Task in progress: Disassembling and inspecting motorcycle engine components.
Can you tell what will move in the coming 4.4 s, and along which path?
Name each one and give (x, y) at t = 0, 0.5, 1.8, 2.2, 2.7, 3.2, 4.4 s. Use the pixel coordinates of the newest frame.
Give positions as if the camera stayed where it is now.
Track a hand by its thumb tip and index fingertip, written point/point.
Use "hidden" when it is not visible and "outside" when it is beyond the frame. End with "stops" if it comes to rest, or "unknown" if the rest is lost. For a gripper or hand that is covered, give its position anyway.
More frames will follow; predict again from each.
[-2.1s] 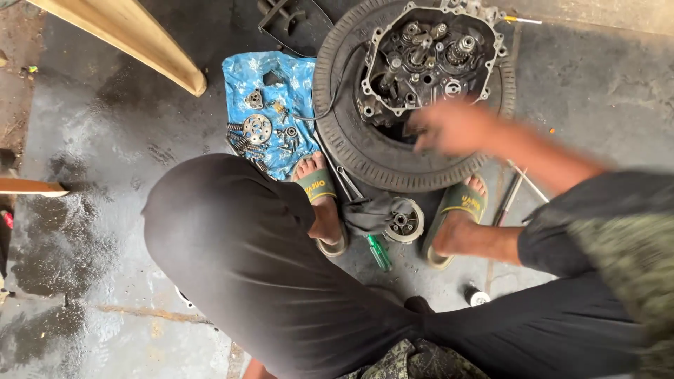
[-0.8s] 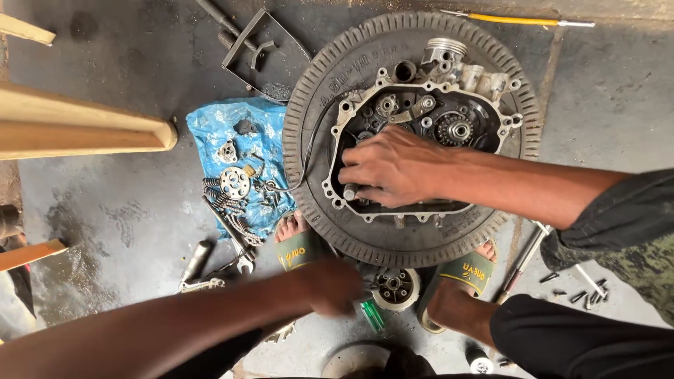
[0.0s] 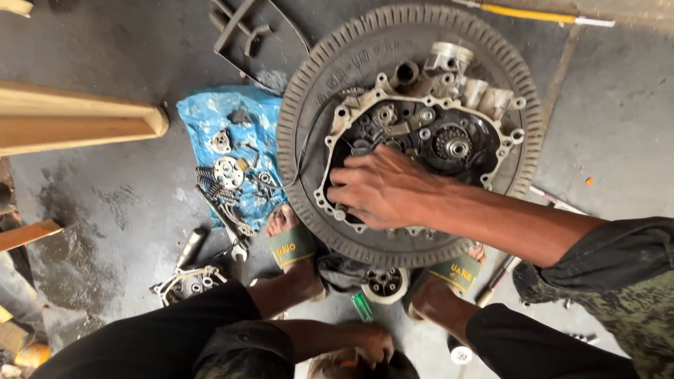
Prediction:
open metal engine crankcase: (419, 147) (411, 149) (395, 149) (392, 153) (391, 154) (393, 159) (397, 155)
splined steel kick-start shaft: (341, 212) (341, 178) hidden hidden hidden hidden hidden
left hand: (380, 351)/(390, 346) (386, 336)/(414, 313) (313, 207)/(306, 201) (321, 200)/(308, 204) (316, 200)/(303, 201) (324, 202)/(307, 194) (326, 207)/(303, 200)
right hand: (357, 211)/(351, 199) (353, 196)/(332, 179) (335, 187)/(362, 167) (339, 175)/(329, 161) (341, 184)/(349, 167) (339, 174)/(343, 166) (355, 187)/(358, 165)

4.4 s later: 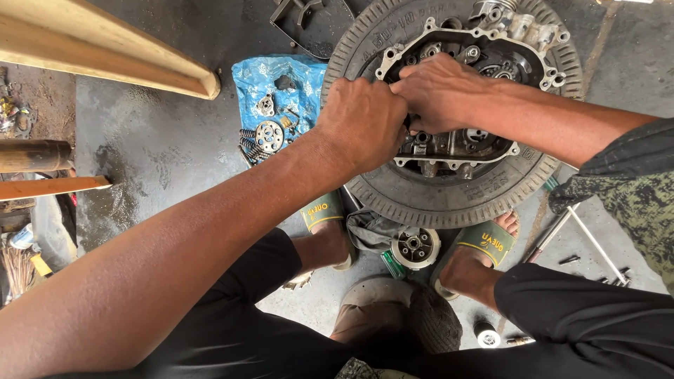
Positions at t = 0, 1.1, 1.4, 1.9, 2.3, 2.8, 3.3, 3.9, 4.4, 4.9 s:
left hand: (398, 131)/(376, 125) (396, 126)/(377, 124) (388, 125)/(380, 131) (387, 127)/(379, 134) (380, 126)/(375, 130) (372, 132)/(369, 127) (371, 123)/(369, 118) (373, 121)/(372, 104) (397, 106)/(378, 122) (392, 108)/(381, 121)
right hand: (416, 130)/(422, 108) (415, 134)/(426, 108) (414, 109)/(424, 107) (429, 115)/(427, 115) (417, 120)/(427, 128) (413, 123)/(416, 128) (398, 118)/(410, 125) (394, 123)/(412, 121) (400, 112)/(404, 111) (398, 105)/(398, 107)

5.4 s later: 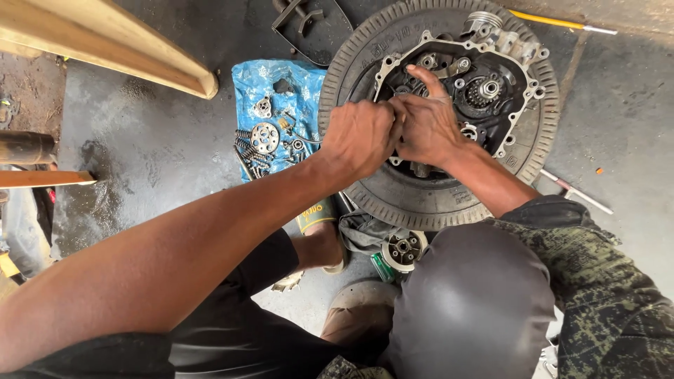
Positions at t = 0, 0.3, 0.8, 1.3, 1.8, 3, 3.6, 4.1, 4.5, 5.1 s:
left hand: (399, 121)/(387, 121) (402, 122)/(379, 123) (407, 116)/(381, 124) (372, 126)/(374, 114) (376, 137)/(365, 129) (413, 127)/(390, 131) (388, 141)/(385, 130) (384, 141)/(383, 132) (390, 138)/(376, 131) (391, 137)/(380, 119)
right hand: (397, 121)/(391, 107) (386, 131)/(391, 115) (378, 125)/(394, 113) (386, 122)/(395, 112) (390, 127)/(395, 116) (376, 136)/(395, 136) (374, 147)/(401, 129) (389, 135)/(408, 132) (408, 131)/(415, 129) (421, 144)/(430, 122)

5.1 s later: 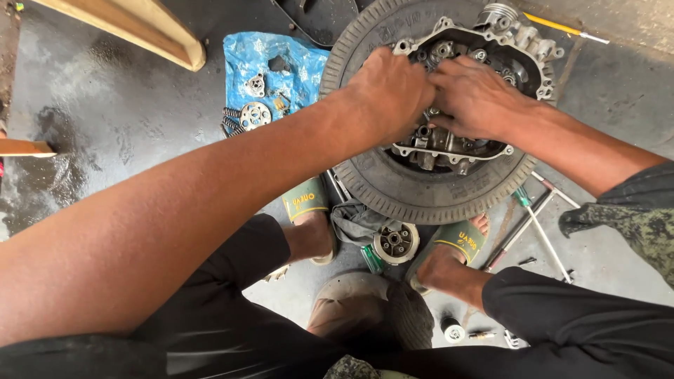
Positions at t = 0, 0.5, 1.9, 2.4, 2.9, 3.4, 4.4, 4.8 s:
splined steel kick-start shaft: hidden hidden hidden hidden (418, 100) (406, 92) (403, 97) hidden
long green-handled screwdriver: (538, 226) (538, 226) (538, 226) (538, 226) (538, 226) (550, 218) (529, 150) (509, 129)
left hand: (411, 121)/(401, 101) (397, 122)/(405, 107) (395, 116)/(393, 109) (397, 107)/(396, 100) (424, 113)/(424, 95) (411, 107)/(418, 90) (405, 119)/(404, 94) (383, 109)/(406, 98)
right hand: (435, 132)/(447, 110) (435, 122)/(442, 109) (468, 84)/(447, 71) (467, 87)/(451, 71) (584, 134)/(598, 123) (524, 231)/(523, 223) (521, 120)/(521, 122) (510, 119)/(518, 124)

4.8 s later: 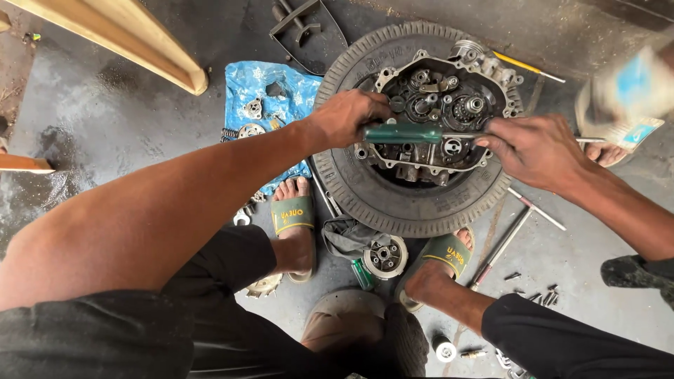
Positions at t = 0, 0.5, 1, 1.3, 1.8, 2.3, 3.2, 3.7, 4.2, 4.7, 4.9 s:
open metal engine crankcase: (440, 116) (440, 116) (440, 116) (440, 116) (440, 116) (440, 116) (440, 116) (445, 113) (448, 113) (453, 111) (455, 116)
splined steel kick-start shaft: hidden hidden hidden hidden (389, 125) (392, 123) (393, 117) (394, 120) (393, 126) (398, 126) (402, 130)
long green-handled screwdriver: (474, 136) (470, 132) (472, 133) (467, 130) (475, 146) (533, 238) (522, 206) stops
left hand: (371, 131)/(392, 121) (385, 134)/(387, 118) (376, 128)/(383, 116) (380, 133)/(383, 115) (380, 140)/(393, 121) (395, 140)/(400, 124) (397, 131)/(402, 124) (399, 131)/(401, 126) (393, 138)/(402, 126) (393, 139)/(406, 124) (396, 138)/(406, 119)
right hand: (485, 140)/(493, 145) (479, 134)/(484, 145) (482, 138)/(489, 153) (472, 137)/(480, 145) (478, 151)/(483, 155) (527, 249)/(542, 243) (417, 147)/(414, 135) (404, 145)/(401, 128) (391, 148)/(392, 125) (392, 139)/(396, 117) (392, 141)/(389, 108)

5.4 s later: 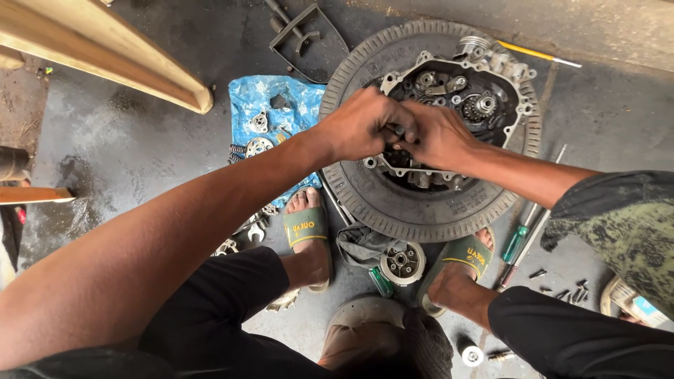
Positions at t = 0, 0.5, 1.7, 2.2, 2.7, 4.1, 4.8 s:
splined steel kick-start shaft: (396, 132) (402, 131) (410, 144) (411, 150) (403, 143) (437, 120) (424, 128)
left hand: (389, 135)/(411, 135) (403, 147)/(408, 135) (403, 153)/(409, 140) (416, 159)/(406, 131) (420, 107)/(390, 111) (394, 148)/(401, 131) (389, 152)/(391, 141)
right hand: (400, 145)/(405, 125) (414, 153)/(409, 150) (421, 136)/(420, 133) (399, 155)/(401, 152) (401, 152)/(399, 144) (421, 131)/(431, 121) (407, 141)/(422, 125)

